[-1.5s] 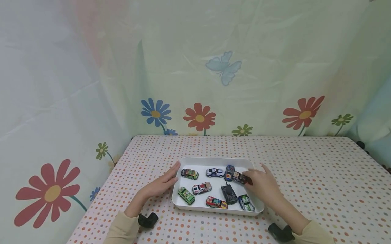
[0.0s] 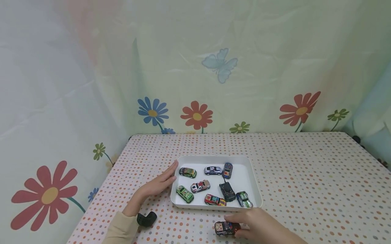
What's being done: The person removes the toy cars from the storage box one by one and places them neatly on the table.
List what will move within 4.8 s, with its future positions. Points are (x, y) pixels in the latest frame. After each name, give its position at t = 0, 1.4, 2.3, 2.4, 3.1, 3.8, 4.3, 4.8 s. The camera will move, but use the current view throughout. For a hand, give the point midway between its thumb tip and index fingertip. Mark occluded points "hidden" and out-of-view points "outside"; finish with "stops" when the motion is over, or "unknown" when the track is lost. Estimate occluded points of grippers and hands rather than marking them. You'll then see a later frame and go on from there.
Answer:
green, white and blue toy car: (244, 200) (244, 200) (244, 200) (244, 200) (243, 198) (241, 199) (240, 198) (239, 191)
right hand: (236, 230) (241, 229) (250, 197) (250, 197) (252, 197) (252, 199) (251, 197) (250, 191)

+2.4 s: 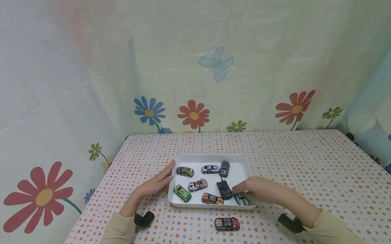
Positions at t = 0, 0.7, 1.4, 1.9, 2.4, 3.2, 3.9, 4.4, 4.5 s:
green, white and blue toy car: (241, 198) (241, 197) (239, 197) (238, 196) (237, 189) (232, 232) (254, 222) stops
right hand: (248, 195) (250, 195) (249, 197) (248, 195) (247, 189) (243, 230) (265, 224) stops

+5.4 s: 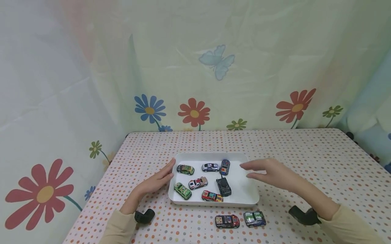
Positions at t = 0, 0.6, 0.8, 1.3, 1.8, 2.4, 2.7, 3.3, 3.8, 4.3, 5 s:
dark blue and orange toy car: (225, 167) (225, 168) (225, 168) (228, 170) (232, 169) (230, 171) (230, 171) (242, 168) (273, 184) (272, 202) (271, 205)
right hand: (252, 173) (234, 167) (235, 168) (239, 168) (242, 169) (242, 171) (241, 170) (256, 165) (286, 180) (284, 198) (281, 201)

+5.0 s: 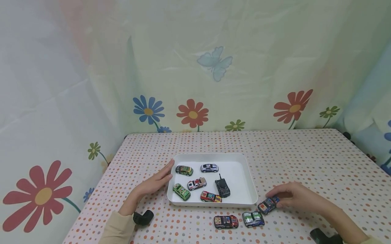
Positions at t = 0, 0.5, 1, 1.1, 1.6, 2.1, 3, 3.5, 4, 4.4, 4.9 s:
dark toy tank: (222, 188) (222, 188) (222, 188) (222, 188) (222, 188) (224, 190) (231, 188) (229, 186) (232, 184) (242, 174) (262, 173)
right hand: (279, 201) (278, 204) (276, 183) (271, 176) (236, 177) (228, 185) (243, 188) (241, 187) (244, 184) (254, 175) (274, 173)

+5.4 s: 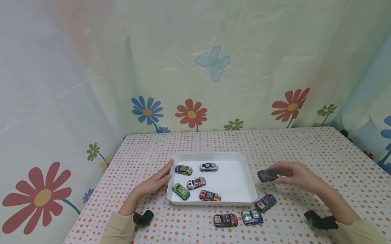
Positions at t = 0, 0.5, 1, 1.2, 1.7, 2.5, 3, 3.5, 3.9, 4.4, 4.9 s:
dark toy tank: (268, 175) (265, 181) (265, 184) (264, 185) stops
right hand: (278, 175) (276, 180) (275, 183) (275, 184) (274, 186) (256, 144) (227, 159) (220, 167) (220, 171) (221, 170) (217, 168)

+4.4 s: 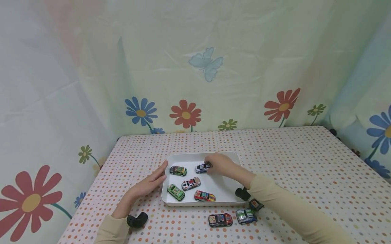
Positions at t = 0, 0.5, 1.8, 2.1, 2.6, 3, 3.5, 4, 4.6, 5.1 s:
white and navy toy car: (204, 167) (202, 166) (251, 149) (257, 156) (253, 168) stops
right hand: (215, 170) (212, 168) (263, 148) (268, 155) (263, 167) (261, 170) (262, 162) (251, 160) (248, 180) (248, 183)

